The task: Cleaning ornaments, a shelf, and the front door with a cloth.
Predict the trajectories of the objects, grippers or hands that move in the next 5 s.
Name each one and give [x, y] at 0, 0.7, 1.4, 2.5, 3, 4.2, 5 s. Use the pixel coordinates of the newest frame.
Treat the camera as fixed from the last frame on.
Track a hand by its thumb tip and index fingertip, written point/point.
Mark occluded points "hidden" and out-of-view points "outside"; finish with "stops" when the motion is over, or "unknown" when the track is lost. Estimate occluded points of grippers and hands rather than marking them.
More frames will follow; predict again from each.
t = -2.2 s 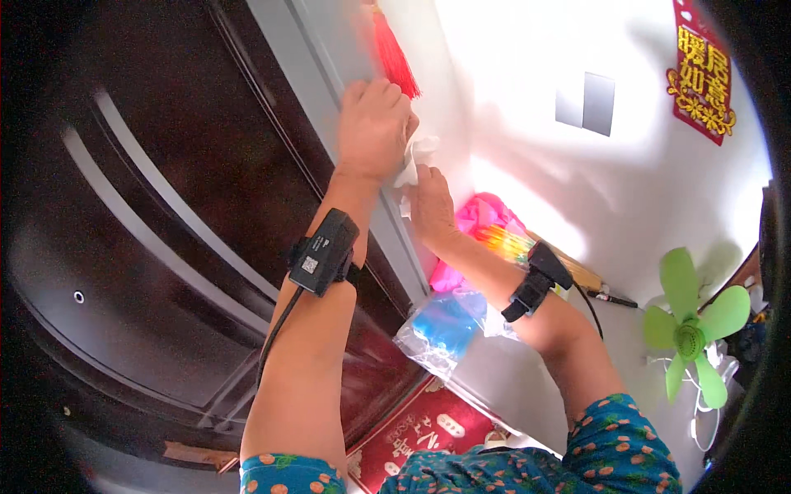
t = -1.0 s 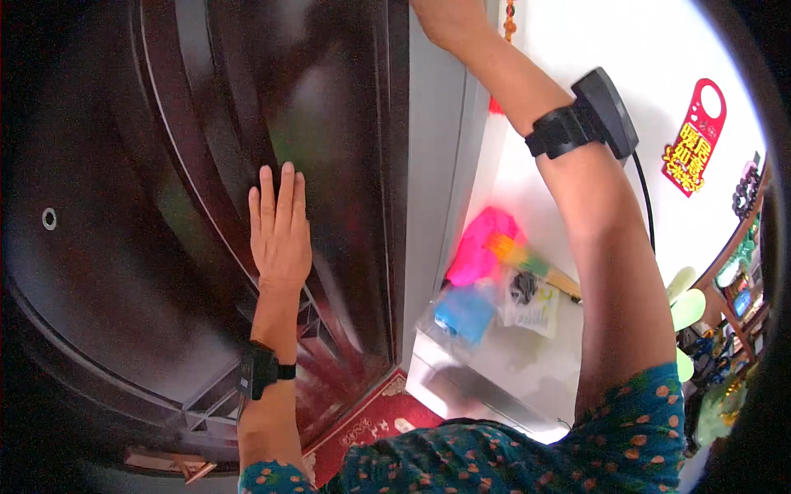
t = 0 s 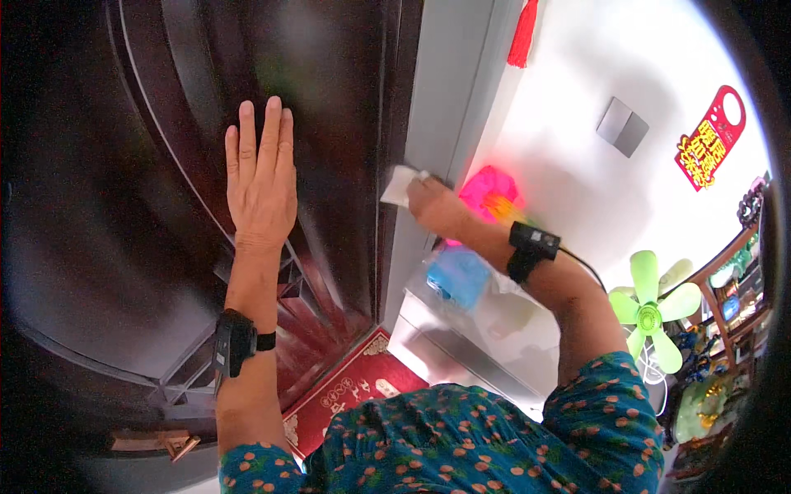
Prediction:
white cloth: [403, 186] [430, 204] [446, 108] [396, 120] [371, 206] [282, 12] hidden
left hand: [275, 160]/[282, 107] [273, 157]/[280, 104] [273, 162]/[275, 113] [292, 165]/[292, 116] [280, 166]/[281, 120] [212, 221]/[195, 177] [219, 221]/[204, 179]
right hand: [421, 207]/[416, 196] [444, 226]/[437, 212] [453, 137]/[443, 121] [388, 153]/[383, 119] [370, 205]/[362, 190] [255, 82]/[248, 19] unknown

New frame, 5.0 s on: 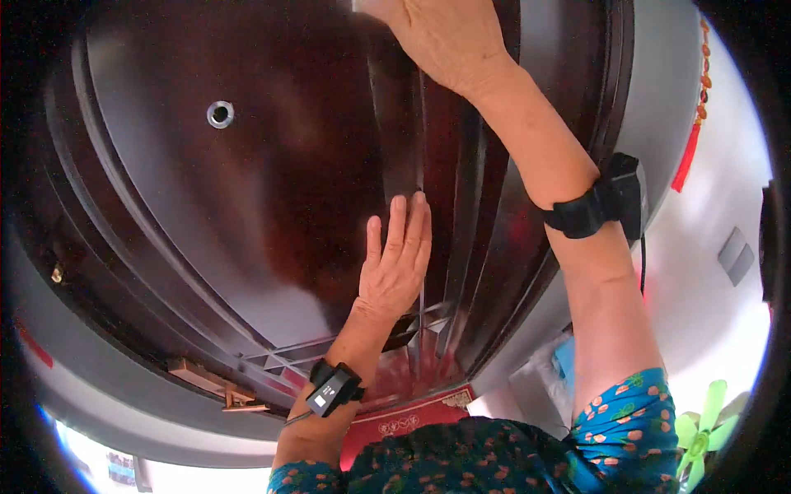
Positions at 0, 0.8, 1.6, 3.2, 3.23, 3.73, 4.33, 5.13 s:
white cloth: [368, 6] [438, 273] [475, 133] [456, 318] [453, 318] [438, 336] [413, 327] [422, 217]
left hand: [418, 244]/[424, 205] [421, 250]/[416, 218] [412, 244]/[418, 209] [407, 233]/[412, 205] [406, 233]/[411, 205] [380, 241]/[387, 212] [406, 237]/[418, 207] [324, 242]/[328, 200]
right hand: [385, 1]/outside [436, 304]/[417, 285] [470, 133]/[471, 87] [450, 338]/[440, 323] [454, 337]/[444, 322] [453, 317]/[459, 313] [415, 340]/[409, 327] [423, 214]/[415, 203]

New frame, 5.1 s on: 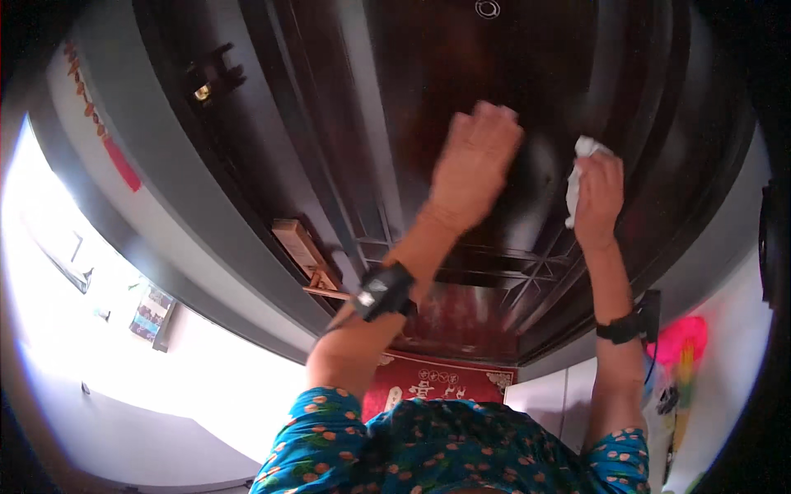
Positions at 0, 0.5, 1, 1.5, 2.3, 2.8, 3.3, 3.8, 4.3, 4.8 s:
white cloth: [582, 173] [602, 76] [534, 6] outside outside [595, 18] [480, 133] [466, 178] [448, 163] [432, 149]
left hand: [494, 160]/[512, 126] [412, 129]/[433, 86] [407, 132]/[421, 95] [399, 133]/[414, 94] [396, 134]/[409, 96] [406, 127]/[423, 87] [418, 129]/[431, 83] [427, 121]/[441, 82] [391, 108]/[407, 72] [445, 176]/[432, 138]
right hand: [583, 171]/[580, 159] [581, 90]/[591, 52] [527, 27]/outside [481, 26]/outside outside [562, 43]/outside [479, 174]/[455, 135] [465, 220]/[450, 181] [441, 217]/[421, 166] [454, 187]/[440, 142]

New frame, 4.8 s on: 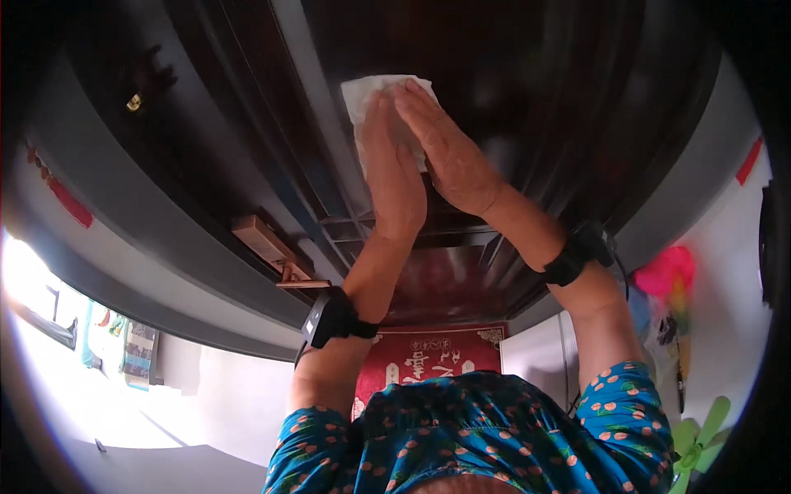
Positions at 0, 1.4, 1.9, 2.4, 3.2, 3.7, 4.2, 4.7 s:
white cloth: [388, 111] outside [266, 79] [334, 238] [418, 260] [354, 255] [332, 205] [225, 117]
left hand: [406, 137]/[386, 101] outside [281, 81]/[257, 40] [360, 246]/[331, 225] [434, 268]/[421, 245] [360, 262]/[348, 246] [347, 212]/[315, 194] [249, 116]/[214, 104]

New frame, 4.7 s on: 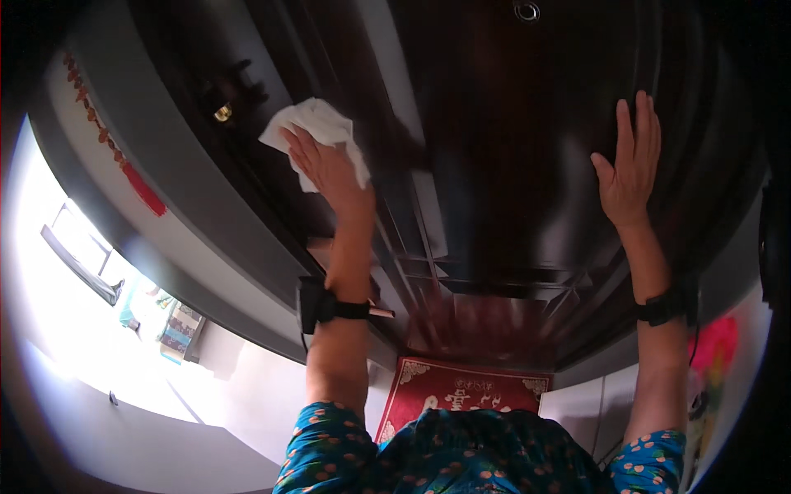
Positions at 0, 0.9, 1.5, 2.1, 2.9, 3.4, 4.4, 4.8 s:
white cloth: [316, 138] [198, 36] [238, 128] [341, 184] [364, 221] [348, 177] [225, 111] [203, 79]
left hand: [340, 141]/[306, 124] [200, 42]/[192, 17] [249, 134]/[244, 114] [351, 197]/[345, 164] [379, 232]/[370, 209] [364, 195]/[362, 163] [232, 129]/[218, 102] [204, 84]/[190, 63]
right hand: [596, 155]/[622, 101] [597, 152]/[625, 100] [596, 148]/[621, 100] [602, 143]/[626, 100] [597, 144]/[624, 99] [598, 146]/[624, 100] [414, 183]/[395, 134] [413, 184]/[397, 138]

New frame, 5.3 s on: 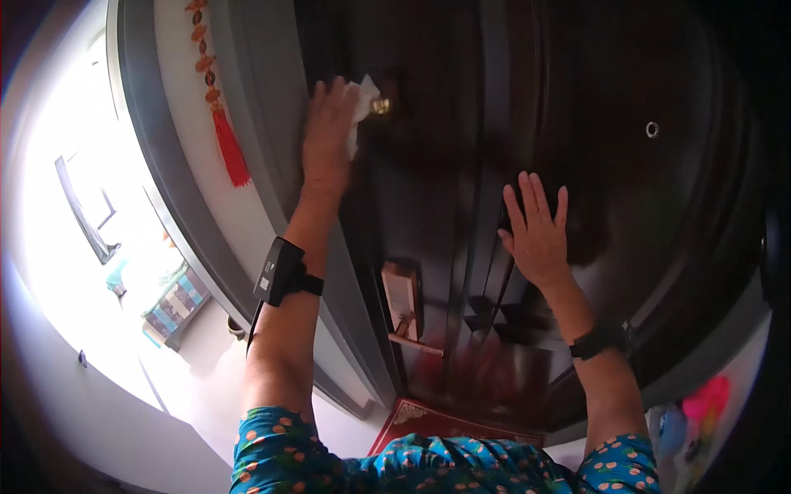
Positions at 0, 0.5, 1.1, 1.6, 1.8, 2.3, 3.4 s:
white cloth: [357, 109] [351, 147] [367, 206] [297, 171] [323, 237] [355, 326] [234, 284]
left hand: [337, 126]/[360, 87] [328, 168]/[349, 138] [347, 237]/[362, 204] [304, 200]/[318, 174] [329, 265]/[338, 241] [354, 343]/[360, 326] [236, 304]/[214, 285]
right hand: [503, 233]/[507, 188] [515, 230]/[520, 186] [514, 229]/[519, 184] [514, 220]/[519, 179] [519, 220]/[523, 180] [527, 223]/[526, 178] [521, 216]/[525, 182]

